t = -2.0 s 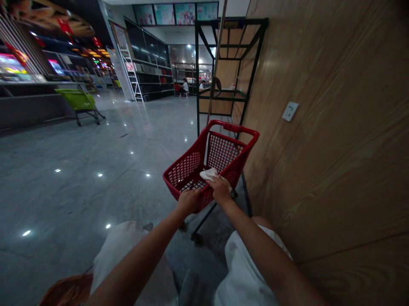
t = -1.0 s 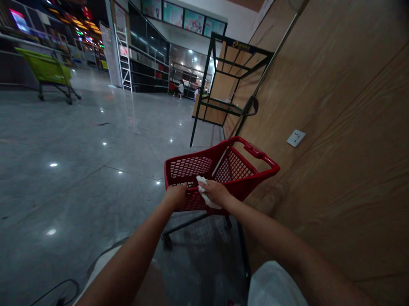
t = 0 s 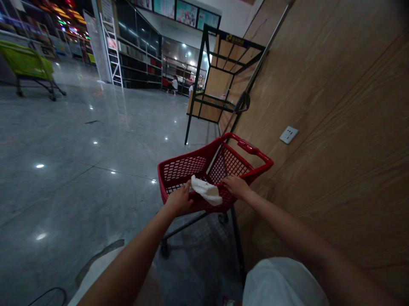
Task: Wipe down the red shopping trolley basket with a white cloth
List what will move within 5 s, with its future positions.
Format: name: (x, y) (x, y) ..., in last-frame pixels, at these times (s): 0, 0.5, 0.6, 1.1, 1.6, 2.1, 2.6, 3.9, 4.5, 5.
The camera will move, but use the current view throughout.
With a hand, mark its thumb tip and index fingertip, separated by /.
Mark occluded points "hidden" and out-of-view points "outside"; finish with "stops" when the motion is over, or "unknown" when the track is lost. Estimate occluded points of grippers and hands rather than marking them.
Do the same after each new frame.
red shopping trolley: (208, 178) (209, 178) (209, 178) (215, 178) (215, 178) (217, 179) (220, 179) stops
white cloth: (206, 190) (202, 198) (202, 197) (205, 189) (230, 183) (215, 185) (225, 184) (227, 183) (211, 189) (213, 193)
left hand: (190, 200)/(191, 180) (195, 200)/(197, 190) (194, 200)/(193, 195) (196, 200)/(189, 197) (191, 200)/(187, 196) (192, 198)/(189, 194) (195, 199)/(191, 195) (197, 206)/(192, 197) (193, 206)/(189, 200) (193, 205)/(189, 200)
right hand: (225, 187)/(222, 184) (201, 199)/(196, 190) (205, 198)/(200, 190) (204, 197)/(204, 184) (226, 185)/(226, 179) (215, 189)/(212, 184) (223, 190)/(219, 183) (226, 190)/(223, 183) (212, 196)/(207, 188) (206, 198)/(199, 189)

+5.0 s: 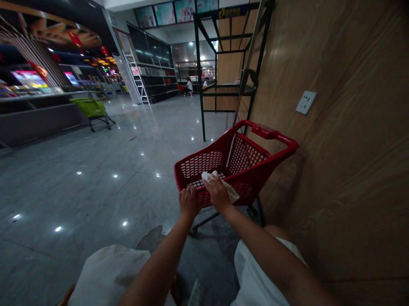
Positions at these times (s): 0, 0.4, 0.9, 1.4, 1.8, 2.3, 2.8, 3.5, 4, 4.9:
red shopping trolley: (226, 171) (225, 170) (227, 171) (226, 171) (227, 171) (223, 175) (214, 179) (190, 202) (189, 201) (185, 207)
white cloth: (216, 183) (221, 180) (200, 185) (218, 179) (201, 183) (252, 166) (252, 170) (240, 197) (242, 199) (249, 211)
left hand: (199, 195)/(196, 191) (200, 196)/(195, 191) (200, 196)/(195, 194) (202, 197)/(197, 192) (200, 196)/(195, 193) (201, 198)/(199, 196) (173, 196)/(177, 190) (215, 208)/(223, 190) (236, 211)/(235, 197) (232, 222)/(230, 210)
right hand: (209, 188)/(201, 180) (223, 183)/(218, 178) (200, 193)/(196, 187) (217, 187)/(214, 181) (202, 195)/(196, 187) (262, 174)/(252, 168) (259, 177)/(251, 170) (247, 213)/(239, 202) (236, 209)/(231, 194) (259, 231)/(244, 217)

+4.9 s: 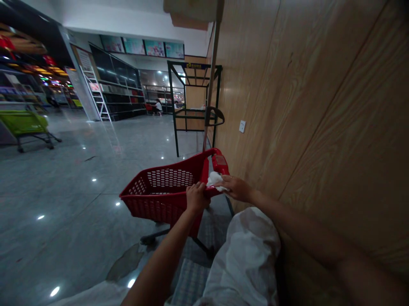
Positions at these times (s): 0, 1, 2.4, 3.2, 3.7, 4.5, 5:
red shopping trolley: (176, 192) (178, 178) (180, 179) (180, 179) (183, 178) (189, 177) (189, 174)
white cloth: (216, 181) (186, 171) (184, 175) (187, 168) (186, 167) (210, 170) (194, 178)
left hand: (208, 196)/(206, 189) (191, 176)/(185, 179) (188, 179)/(187, 183) (188, 180)/(187, 185) (184, 182)/(184, 187) (165, 176)/(165, 176) (188, 164)/(188, 159)
right hand: (221, 190)/(214, 186) (192, 178)/(183, 174) (190, 177)/(184, 175) (194, 171)/(189, 169) (197, 173)/(190, 171) (210, 168)/(207, 164) (191, 178)/(192, 169)

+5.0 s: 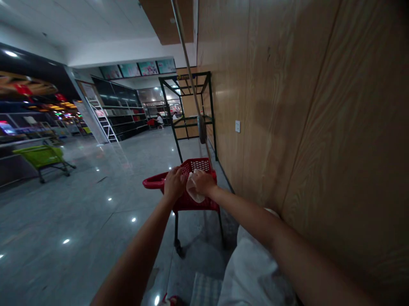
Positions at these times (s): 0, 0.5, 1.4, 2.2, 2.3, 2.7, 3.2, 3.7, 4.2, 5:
red shopping trolley: (189, 184) (194, 185) (192, 185) (192, 186) (193, 186) (195, 187) (197, 190) (197, 195) (193, 198) (190, 199)
white cloth: (194, 187) (206, 189) (199, 185) (199, 185) (203, 186) (216, 183) (224, 186) (187, 208) (192, 207) (193, 211)
left hand: (186, 174)/(185, 169) (193, 178)/(194, 171) (190, 177)/(194, 177) (191, 180)/(195, 176) (192, 180)/(195, 176) (190, 181)/(194, 177) (177, 176)/(179, 180) (182, 190)/(184, 179) (180, 196)/(181, 197) (171, 198)/(172, 204)
right hand: (190, 188)/(191, 178) (208, 186)/(206, 182) (198, 189)/(193, 181) (201, 191)/(193, 182) (207, 192)/(198, 184) (224, 191)/(215, 186) (233, 193)/(223, 183) (187, 206)/(182, 198) (195, 200)/(186, 194) (191, 210)/(189, 200)

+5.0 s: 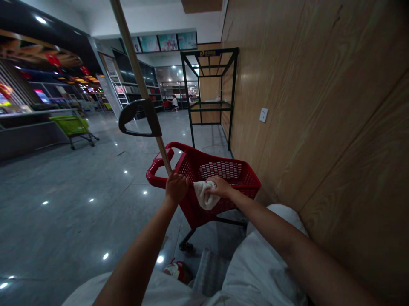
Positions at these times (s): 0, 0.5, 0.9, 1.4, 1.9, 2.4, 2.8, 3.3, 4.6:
red shopping trolley: (206, 182) (207, 182) (209, 182) (211, 183) (214, 182) (212, 182) (211, 182) (213, 182) (212, 176)
white cloth: (206, 194) (205, 197) (212, 194) (235, 197) (203, 196) (239, 197) (201, 196) (234, 196) (227, 189)
left hand: (188, 177)/(188, 183) (190, 179)/(190, 183) (193, 177)/(193, 184) (194, 177)/(195, 184) (196, 177)/(196, 183) (193, 176)/(192, 182) (192, 178)/(192, 183) (195, 176)/(195, 183) (198, 170)/(195, 175)
right hand: (205, 193)/(204, 182) (198, 186)/(200, 187) (204, 188)/(202, 181) (232, 187)/(231, 186) (198, 185)/(196, 183) (234, 188)/(232, 185) (197, 185)/(197, 184) (224, 189)/(226, 185) (218, 180)/(220, 180)

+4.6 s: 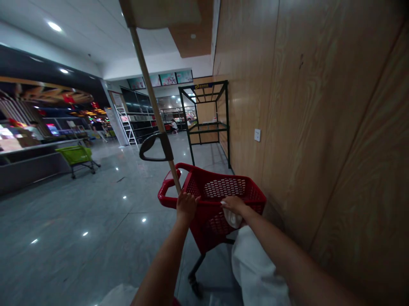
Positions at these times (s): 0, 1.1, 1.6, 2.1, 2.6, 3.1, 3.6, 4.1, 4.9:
red shopping trolley: (214, 202) (212, 199) (215, 203) (214, 204) (218, 203) (216, 203) (211, 199) (205, 196) (205, 199)
white cloth: (232, 215) (231, 213) (240, 221) (224, 223) (234, 221) (262, 228) (248, 231) (237, 235) (229, 245)
left hand: (199, 196)/(196, 202) (204, 202)/(202, 201) (213, 216)/(215, 205) (208, 216)/(209, 205) (213, 212)/(212, 205) (203, 209)/(206, 200) (234, 229)/(238, 210) (214, 224)/(212, 214) (214, 227)/(210, 215)
right hand: (221, 204)/(223, 205) (221, 202)/(222, 203) (230, 209)/(231, 209) (217, 210)/(218, 211) (224, 210)/(224, 210) (257, 215)/(258, 216) (244, 217)/(244, 217) (235, 229)/(231, 228) (225, 232)/(225, 233)

